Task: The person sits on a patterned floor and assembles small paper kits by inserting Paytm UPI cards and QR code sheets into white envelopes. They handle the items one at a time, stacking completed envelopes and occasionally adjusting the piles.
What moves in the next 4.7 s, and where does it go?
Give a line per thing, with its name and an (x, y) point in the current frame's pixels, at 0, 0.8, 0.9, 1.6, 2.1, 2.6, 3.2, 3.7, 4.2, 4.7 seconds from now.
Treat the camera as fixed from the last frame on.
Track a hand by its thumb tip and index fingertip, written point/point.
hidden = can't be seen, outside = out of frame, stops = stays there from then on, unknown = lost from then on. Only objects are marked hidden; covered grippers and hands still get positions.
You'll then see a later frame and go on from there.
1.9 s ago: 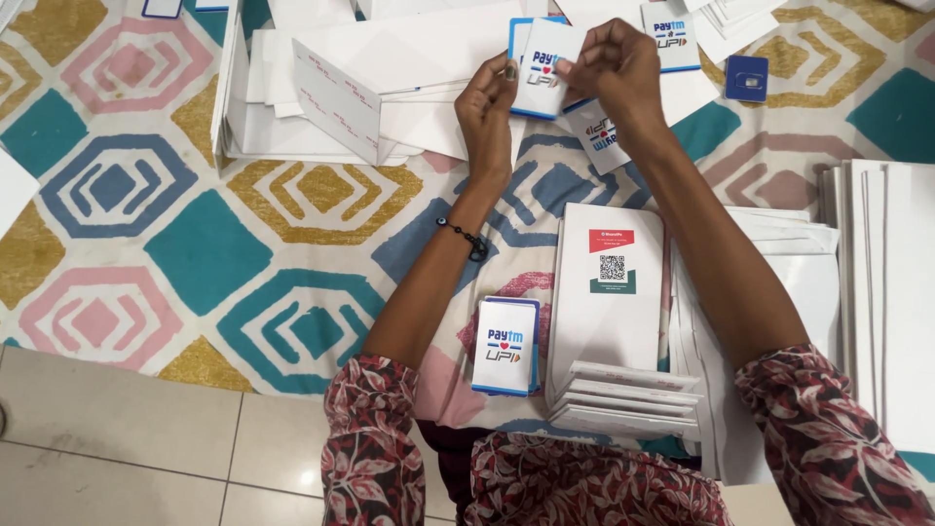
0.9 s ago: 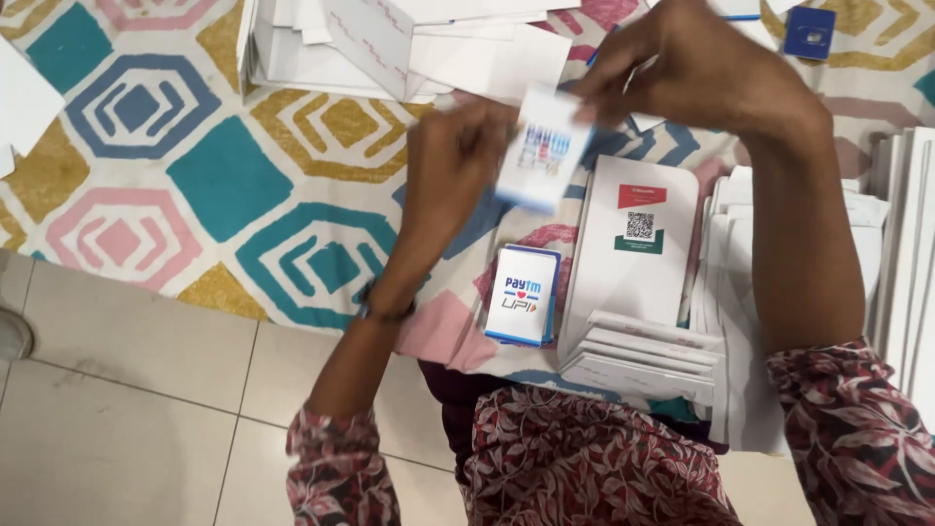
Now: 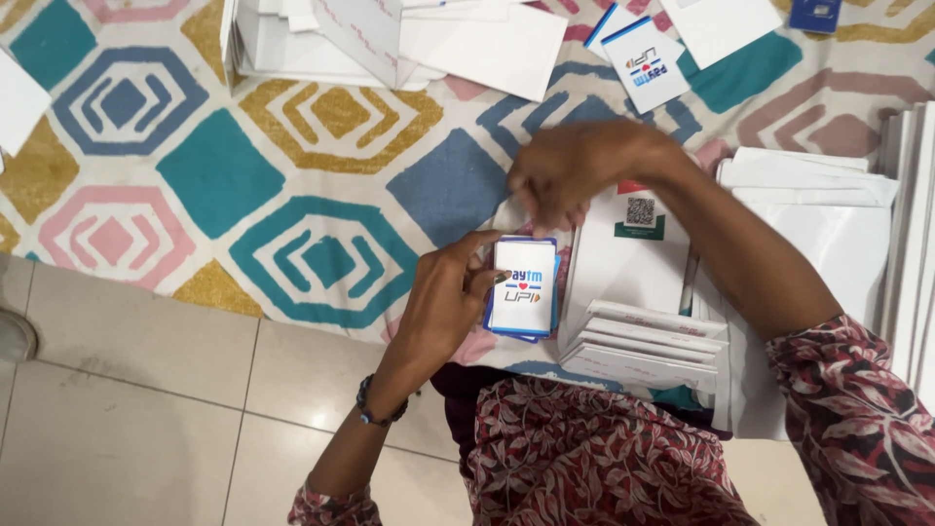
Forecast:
Paytm UPI card: (644, 66) (661, 49) outside (571, 28) (567, 47) hidden hidden hidden hidden hidden
Paytm UPI card: (609, 32) (609, 32) (609, 32) (637, 36) (640, 7) (587, 37) (583, 49) (519, 278) (523, 285) (519, 278)
left hand: (501, 270)/(505, 231) (587, 46)/(595, 27) (582, 39)/(582, 9) (528, 1)/outside (539, 9)/(544, 4) (564, 5)/outside (557, 8)/outside (497, 236)/(509, 219) (505, 242)/(510, 229) (608, 55)/(609, 36)
right hand: (544, 226)/(550, 215) (676, 22)/outside outside (633, 63)/(649, 0) (646, 20)/outside (604, 33)/(619, 2) (625, 7)/outside (544, 242)/(538, 229) (553, 252)/(557, 235) outside

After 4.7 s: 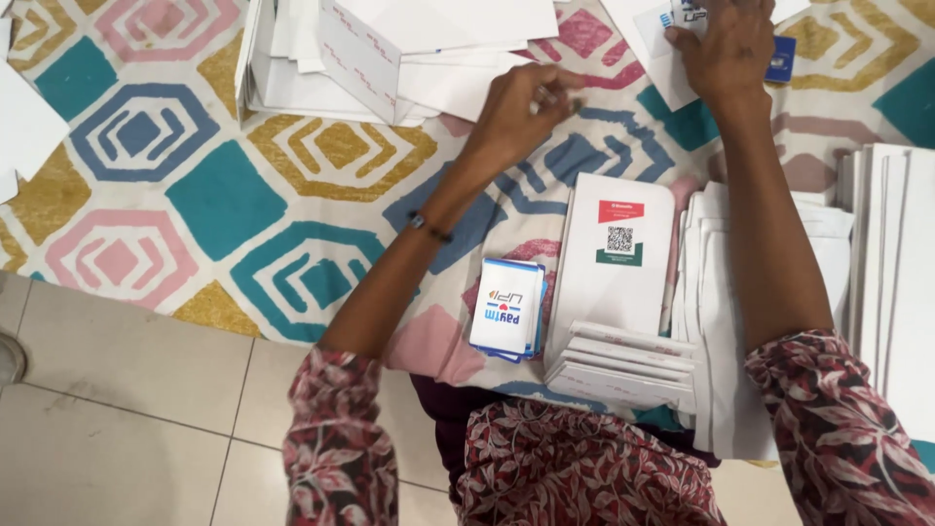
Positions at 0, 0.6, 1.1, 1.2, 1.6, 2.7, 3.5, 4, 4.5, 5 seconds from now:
Paytm UPI card: (679, 19) (665, 45) (593, 74) (593, 75) (591, 67) hidden hidden hidden hidden hidden
Paytm UPI card: hidden hidden (668, 43) (668, 49) (667, 42) (590, 46) (501, 296) (506, 305) stops
Paytm UPI card: hidden hidden hidden hidden hidden hidden hidden hidden outside (628, 25)
left hand: (579, 102)/(580, 84) (582, 75)/(584, 46) (581, 65)/(583, 63) (583, 65)/(577, 77) (578, 62)/(568, 79) (567, 34)/(576, 33) (486, 274)/(489, 247) (498, 250)/(481, 211) (583, 55)/(588, 23) (574, 8)/outside
right hand: (679, 31)/(697, 9) (662, 55)/(684, 7) (662, 77)/(681, 9) (665, 83)/(695, 23) (683, 37)/(693, 0) (605, 67)/(611, 57) (523, 253)/(517, 252) (524, 173)/(524, 172) (628, 12)/outside (632, 58)/(658, 5)

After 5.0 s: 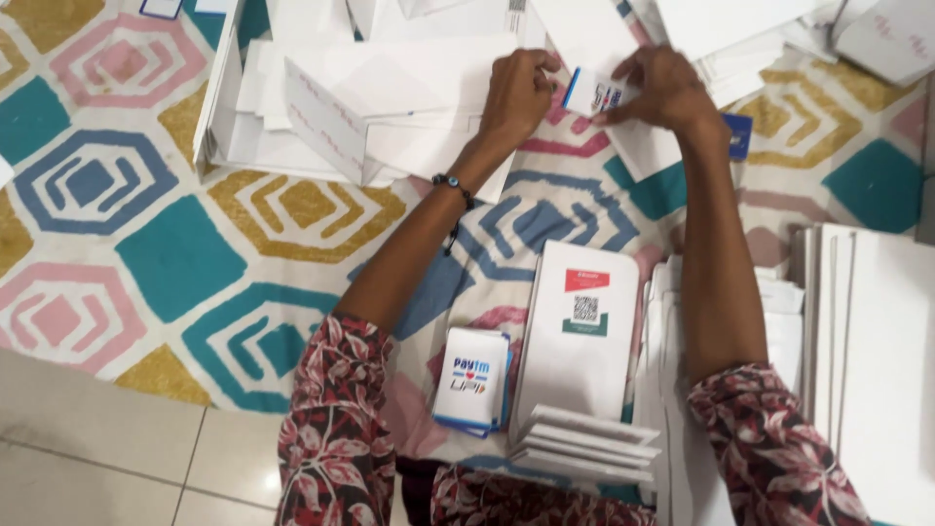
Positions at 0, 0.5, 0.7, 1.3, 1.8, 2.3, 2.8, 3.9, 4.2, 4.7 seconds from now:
Paytm UPI card: (598, 95) (601, 94) (604, 94) (616, 69) (570, 66) (568, 68) (572, 114) (545, 100) (555, 100) (472, 346)
Paytm UPI card: hidden hidden hidden hidden (527, 68) (522, 80) (550, 82) hidden hidden hidden
right hand: (601, 126)/(626, 79) (596, 131)/(626, 74) (600, 129)/(628, 72) (606, 104)/(632, 45) (571, 67)/(564, 58) (582, 61)/(585, 58) (577, 96)/(580, 68) (586, 74)/(566, 62) (585, 72)/(583, 64) (494, 301)/(480, 284)

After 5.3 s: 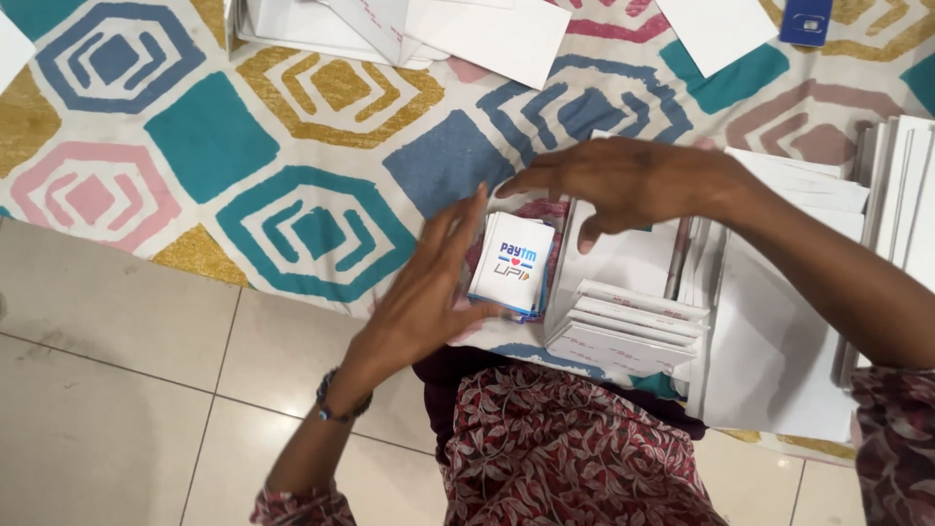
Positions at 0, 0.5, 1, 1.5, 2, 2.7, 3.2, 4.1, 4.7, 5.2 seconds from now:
long white envelope: hidden hidden hidden hidden hidden (601, 1) outside (576, 4) (580, 0) (594, 58)
long white envelope: (716, 29) (716, 29) (716, 29) (716, 29) (716, 29) (716, 29) (716, 29) outside outside outside
left hand: (504, 313)/(475, 189) (529, 332)/(494, 240) (527, 328)/(501, 247) (518, 322)/(497, 235) unknown
right hand: (579, 253)/(505, 187) (555, 249)/(492, 215) (568, 238)/(498, 209) (566, 230)/(493, 204) (616, 39)/(629, 10) (619, 87)/(677, 18) (676, 13)/(692, 17) (687, 31)/outside outside/(791, 5) (711, 31)/outside

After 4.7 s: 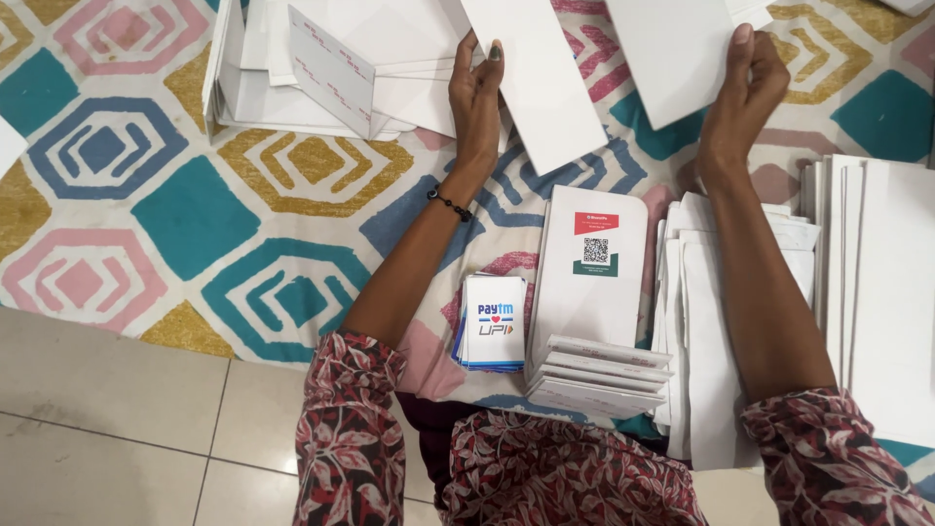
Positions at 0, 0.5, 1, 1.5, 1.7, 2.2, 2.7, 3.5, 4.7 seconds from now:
long white envelope: (532, 70) (551, 118) (534, 54) (546, 55) (554, 62) (632, 35) (780, 47) hidden hidden
long white envelope: (672, 47) (584, 48) (795, 47) (730, 26) (635, 57) (656, 25) (815, 47) (908, 277) (906, 279)
left hand: (498, 55)/(491, 29) (506, 62)/(486, 26) (502, 58)/(486, 26) (523, 63)/(507, 29) (547, 66)/(534, 31) (573, 74)/(579, 48) (703, 42)/(698, 59) (813, 214)/(850, 141) (674, 192)/(697, 151)
right hand: (742, 34)/(719, 64) (651, 93)/(675, 50) (846, 32)/outside (679, 73)/(693, 48) (633, 99)/(643, 72) (632, 76)/(632, 53) (855, 16)/(881, 19) (860, 378)/(898, 339) (778, 272)/(783, 219)

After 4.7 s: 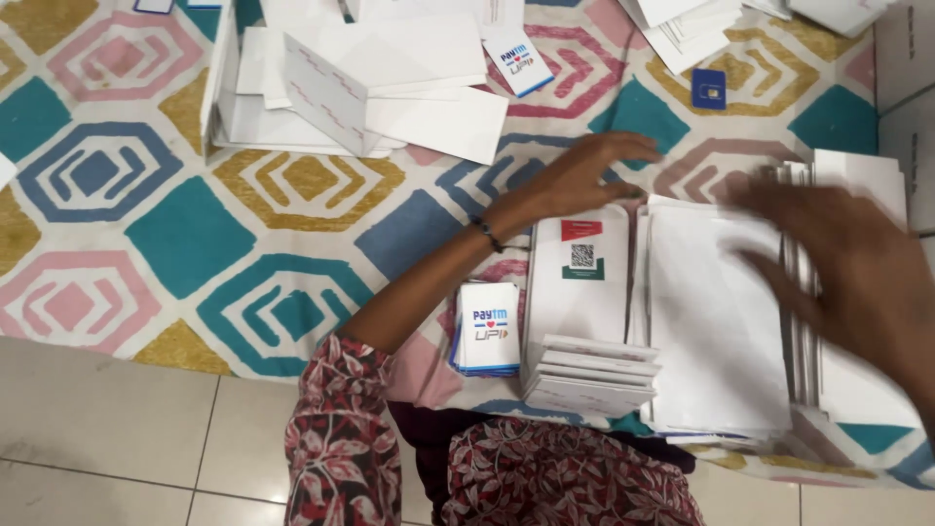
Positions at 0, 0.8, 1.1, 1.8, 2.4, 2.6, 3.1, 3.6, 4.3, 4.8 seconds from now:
long white envelope: hidden outside (636, 14) (605, 39) (502, 57) (518, 68) (531, 68) (534, 65) (514, 41) (526, 46)
long white envelope: hidden hidden hidden hidden hidden hidden outside outside (670, 9) (590, 35)
left hand: (641, 195)/(660, 157) (548, 110)/(557, 80) (543, 103)/(531, 70) (504, 69)/(520, 61) (506, 80)/(502, 54) (511, 86)/(477, 30) (517, 84)/(476, 36) (516, 79)/(487, 36) (508, 70)/(488, 36) (530, 59)/(506, 18)
right hand: (740, 260)/(740, 210) (682, 0)/outside outside outside (601, 113)/(596, 109) (651, 40)/(650, 24) (611, 44)/(620, 35) (641, 37)/outside outside (616, 46)/(620, 36)

